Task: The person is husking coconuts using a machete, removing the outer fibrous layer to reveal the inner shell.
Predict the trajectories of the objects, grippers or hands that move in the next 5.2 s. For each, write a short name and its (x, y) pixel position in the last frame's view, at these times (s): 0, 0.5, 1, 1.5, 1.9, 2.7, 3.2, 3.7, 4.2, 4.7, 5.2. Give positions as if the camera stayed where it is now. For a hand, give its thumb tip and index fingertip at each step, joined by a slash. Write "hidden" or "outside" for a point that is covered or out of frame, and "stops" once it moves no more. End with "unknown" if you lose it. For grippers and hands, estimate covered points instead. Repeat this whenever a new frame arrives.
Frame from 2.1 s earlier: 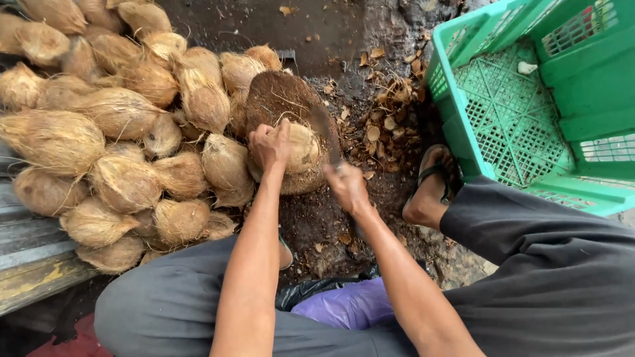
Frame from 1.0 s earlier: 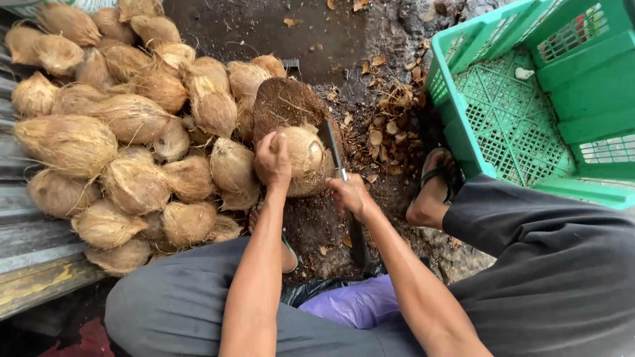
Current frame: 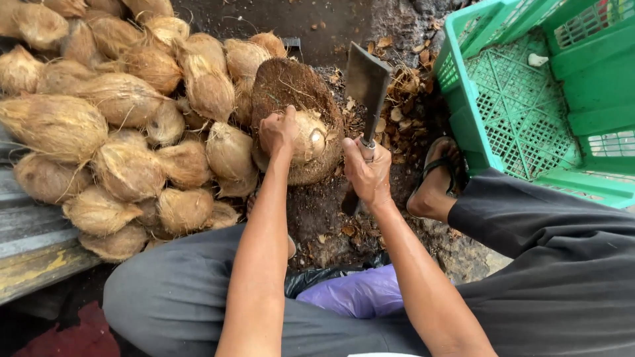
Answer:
partly shelled coconut: (302, 137) (302, 143) (303, 141) (306, 141) (303, 145) (312, 146) (297, 148) (304, 147) (304, 144) (301, 145) (307, 142)
cleaver-style machete: (369, 134) (350, 154) (338, 162) (338, 161) (340, 171) (342, 171) (342, 167) (364, 151) (351, 155) (349, 155) (362, 138)
left hand: (293, 112)/(290, 127) (295, 115)/(291, 127) (294, 116)/(289, 129) (297, 118)/(290, 130) (297, 120)/(290, 129) (318, 117)/(298, 128) (309, 131)/(280, 128) (294, 120)/(292, 129) (294, 118)/(292, 129) stops
right hand: (341, 146)/(344, 176) (337, 160)/(341, 179) (327, 168)/(336, 185) (331, 168)/(338, 184) (328, 178)/(337, 191) (330, 175)/(334, 189) (330, 169)/(334, 184) (347, 156)/(350, 176) (336, 165)/(340, 183) (337, 162)/(341, 182) (337, 154)/(343, 173)

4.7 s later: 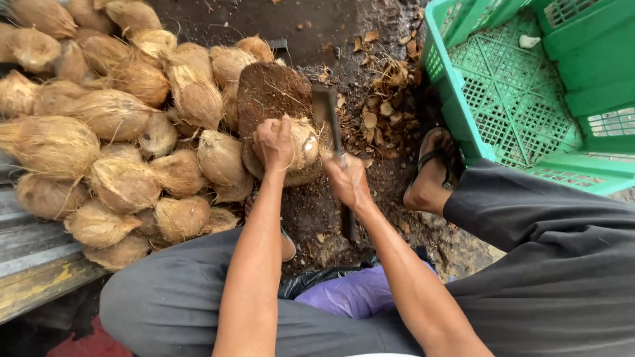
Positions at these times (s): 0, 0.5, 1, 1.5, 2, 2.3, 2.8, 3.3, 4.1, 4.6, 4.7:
cleaver-style machete: (338, 152) (351, 134) (337, 163) (341, 160) (339, 163) (352, 158) (343, 156) (352, 143) (351, 150) (343, 165) (339, 166)
left hand: (287, 117)/(287, 129) (289, 116)/(288, 128) (292, 118)/(287, 129) (292, 118)/(287, 128) (301, 121)/(284, 124) (306, 127)/(287, 117) (296, 113)/(289, 115) (296, 112)/(290, 116) (297, 113)/(291, 117) (295, 112)/(290, 116) (290, 114)/(282, 115)
right hand: (327, 160)/(333, 180) (326, 152)/(334, 170) (328, 172)/(334, 182) (329, 168)/(339, 181) (326, 174)/(336, 187) (336, 163)/(342, 179) (333, 163)/(342, 180) (336, 146)/(339, 169) (336, 152)/(341, 170) (328, 174)/(336, 188) (330, 173)/(334, 186)

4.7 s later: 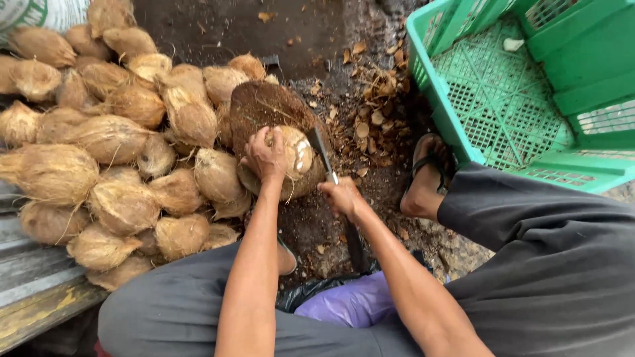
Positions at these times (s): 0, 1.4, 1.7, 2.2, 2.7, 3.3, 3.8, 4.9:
partly shelled coconut: (288, 153) (293, 149) (291, 152) (299, 155) (305, 149) (306, 144) (304, 148) (285, 163)
cleaver-style machete: (330, 175) (333, 173) (340, 153) (343, 168) (347, 167) (357, 135) (353, 146) (333, 171)
left hand: (279, 128)/(272, 129) (284, 129)/(278, 135) (300, 130)/(274, 133) (305, 137)/(290, 128) (292, 121)/(300, 131) (293, 122)/(299, 130) (295, 123)/(299, 128) (286, 144)/(258, 132)
right hand: (322, 182)/(327, 195) (326, 181)/(330, 190) (328, 164)/(333, 175) (328, 174)/(338, 189) (335, 171)/(344, 186) (338, 149)/(341, 168) (336, 159)/(341, 176) (321, 180)/(330, 194)

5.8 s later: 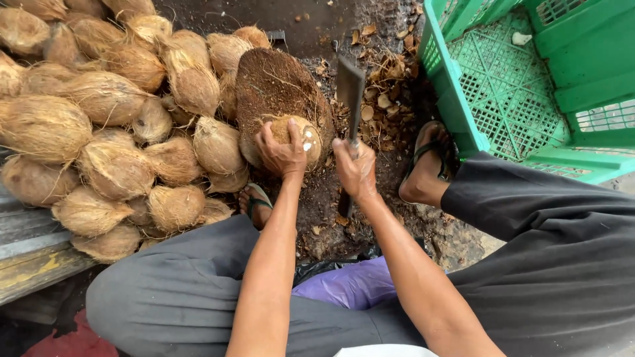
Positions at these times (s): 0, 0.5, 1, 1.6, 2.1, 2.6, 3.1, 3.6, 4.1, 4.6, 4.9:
cleaver-style machete: (353, 134) (332, 165) (360, 131) (331, 152) (340, 153) (341, 156) (340, 136) (331, 150) (338, 138) (334, 134) (337, 152)
left hand: (291, 119)/(275, 122) (305, 124)/(268, 126) (285, 112)/(280, 118) (281, 112)/(281, 119) (283, 114)/(284, 120) (296, 111)/(292, 114) (284, 110)/(287, 115) stops
right hand: (332, 146)/(337, 165) (322, 178)/(332, 187) (338, 136)/(346, 156) (325, 153)/(333, 171) (329, 159)/(337, 173) (329, 161)/(341, 176) (330, 148)/(337, 165) (325, 156)/(334, 171) (323, 145)/(332, 164) (319, 141)/(332, 161) (326, 157)/(337, 172)

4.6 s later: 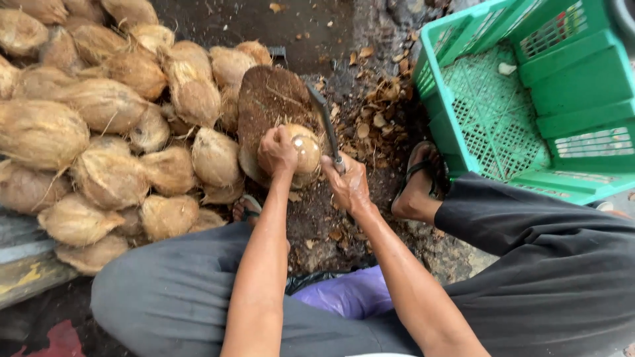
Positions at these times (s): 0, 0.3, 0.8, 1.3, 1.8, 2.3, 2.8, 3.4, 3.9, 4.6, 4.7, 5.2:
cleaver-style machete: (335, 153) (336, 169) (333, 166) (342, 175) (346, 160) (348, 149) (349, 145) (335, 174) (362, 146) (345, 154) (354, 138) (359, 144)
left hand: (283, 128)/(285, 132) (284, 128)/(284, 131) (285, 128)/(285, 132) (288, 127)/(284, 131) (298, 129)/(281, 120) (292, 126)/(279, 125) (299, 128)/(283, 126) (321, 139)/(277, 133) (286, 120)/(285, 131) stops
right hand: (321, 159)/(332, 179) (326, 174)/(335, 188) (324, 173)/(334, 187) (330, 179)/(336, 190) (331, 163)/(341, 180) (331, 154)/(339, 173) (331, 149)/(340, 171) (326, 185)/(333, 196) (343, 151)/(345, 170) (330, 156)/(336, 177) (335, 148)/(339, 171) (336, 152)/(339, 174)

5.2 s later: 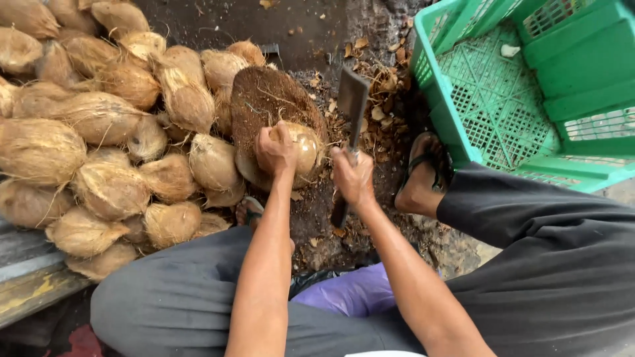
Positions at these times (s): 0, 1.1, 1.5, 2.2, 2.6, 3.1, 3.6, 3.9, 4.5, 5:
cleaver-style machete: (353, 144) (350, 153) (352, 152) (339, 153) (344, 151) (337, 159) (329, 175) (352, 159) (335, 172) (329, 171)
left hand: (282, 124)/(280, 134) (311, 134)/(284, 126) (304, 132)/(278, 127) (287, 127)/(279, 130) stops
right hand: (331, 154)/(336, 176) (338, 158)/(344, 172) (336, 154)/(344, 171) (327, 167)/(334, 182) (331, 158)/(336, 176) (327, 169)/(332, 184) (326, 176)/(331, 190) (332, 161)/(338, 181) (324, 188)/(331, 196) (324, 176)/(328, 186)

